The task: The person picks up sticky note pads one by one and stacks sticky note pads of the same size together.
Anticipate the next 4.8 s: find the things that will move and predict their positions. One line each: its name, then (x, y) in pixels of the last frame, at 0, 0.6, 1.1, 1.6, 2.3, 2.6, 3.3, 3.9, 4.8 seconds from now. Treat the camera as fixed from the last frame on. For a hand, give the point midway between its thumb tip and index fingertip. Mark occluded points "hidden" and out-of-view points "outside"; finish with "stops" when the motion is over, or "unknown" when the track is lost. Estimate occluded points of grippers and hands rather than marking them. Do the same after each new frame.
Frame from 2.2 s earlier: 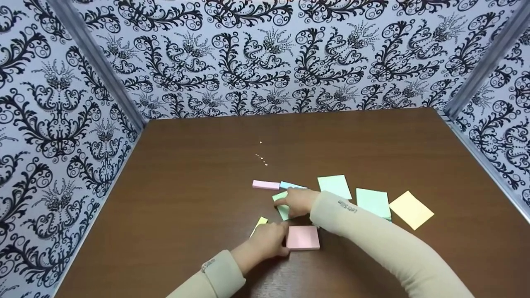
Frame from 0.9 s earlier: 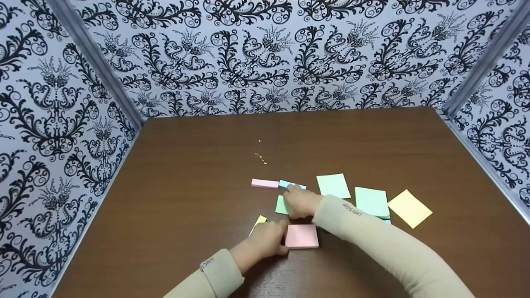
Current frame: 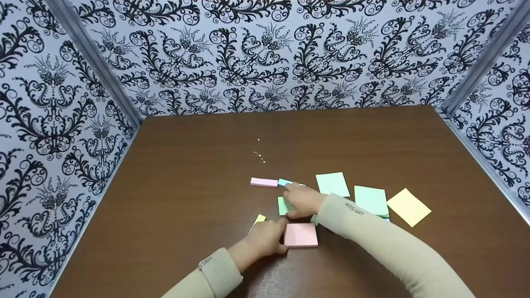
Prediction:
medium green rectangular sticky note pad: (291, 206) (293, 204) (305, 218) (304, 233) (304, 233) (301, 234) stops
right hand: (289, 209) (290, 208) (302, 221) (299, 236) (298, 237) (296, 237) stops

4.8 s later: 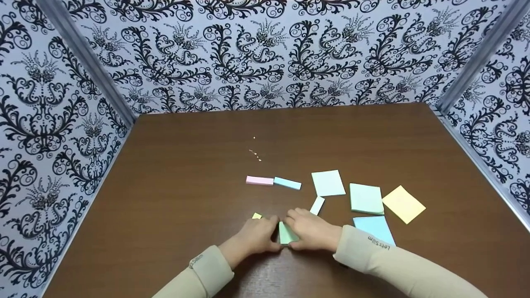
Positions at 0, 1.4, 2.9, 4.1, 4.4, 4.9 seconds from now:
blue square sticky note pad: (374, 232) (374, 232) (354, 233) (347, 234) stops
left hand: (280, 239) (260, 232) (256, 227) (302, 228) (312, 225) (317, 228)
right hand: (288, 235) (353, 209) (353, 239) (347, 240) (346, 237) (352, 233)

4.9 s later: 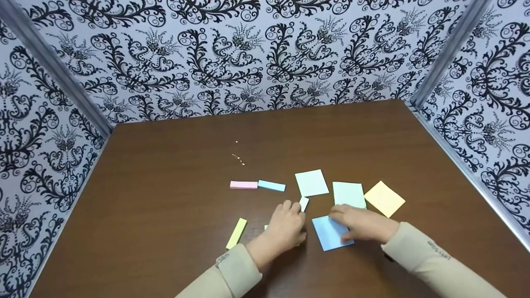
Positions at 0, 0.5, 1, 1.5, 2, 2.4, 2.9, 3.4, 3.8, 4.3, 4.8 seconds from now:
blue square sticky note pad: (333, 233) (331, 229) (329, 227) (327, 224) (325, 222) (322, 221) stops
left hand: (303, 228) (313, 234) (312, 234) (311, 233) (309, 231) (308, 228) (307, 229) (308, 229) (307, 228) (308, 222) (297, 217)
right hand: (337, 231) (335, 233) (333, 231) (329, 228) (326, 226) (325, 225) (352, 193) (344, 198) (343, 197) (344, 197) (338, 201)

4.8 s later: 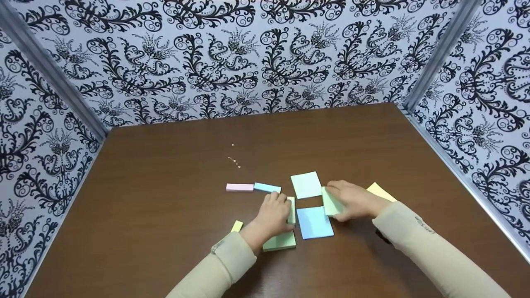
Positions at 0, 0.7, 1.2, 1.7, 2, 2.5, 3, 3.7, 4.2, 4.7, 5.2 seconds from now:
thick green square sticky note pad: (339, 201) (317, 219) stops
left hand: (293, 219) (279, 218) (274, 217) (271, 218) (268, 217) (251, 216) (248, 216) (260, 210) (268, 206) (272, 198) (271, 199)
right hand: (333, 202) (311, 222) (308, 224) (308, 224) (308, 224) (307, 224) (308, 224) (307, 225) (308, 215) (312, 192) (309, 191)

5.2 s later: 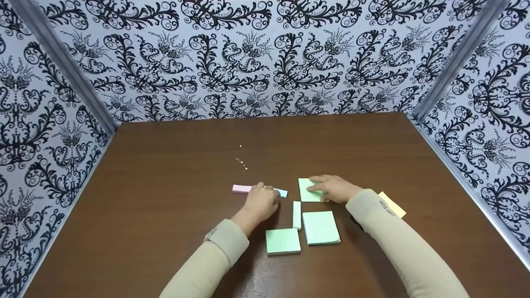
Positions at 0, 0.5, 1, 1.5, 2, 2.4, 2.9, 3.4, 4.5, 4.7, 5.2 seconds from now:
thin green square sticky note pad: (313, 190) (310, 190) (305, 191) (299, 192) (300, 192) (300, 193) (300, 193) (305, 195) stops
narrow green sticky note pad: (296, 214) (296, 214) (296, 214) (293, 216) (294, 214) (284, 210) (269, 203) (261, 202) stops
left hand: (277, 202) (274, 203) (275, 204) (289, 211) (284, 214) (274, 212) (257, 210) (251, 208) (269, 213) stops
right hand: (315, 197) (306, 196) (304, 198) (301, 200) (302, 201) (302, 203) (302, 203) (307, 202) (296, 200) stops

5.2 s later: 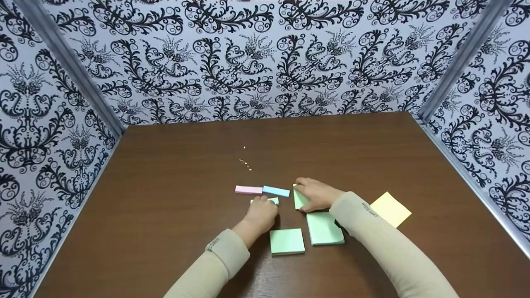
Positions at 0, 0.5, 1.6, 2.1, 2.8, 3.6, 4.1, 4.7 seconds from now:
thin green square sticky note pad: (309, 196) (321, 203) (325, 227) stops
left hand: (273, 216) (274, 216) (271, 217) (271, 218) (271, 217) (245, 214) (240, 248) (239, 240)
right hand: (298, 198) (311, 205) (315, 230) (314, 229) (314, 230) (312, 224) (315, 213) (316, 214)

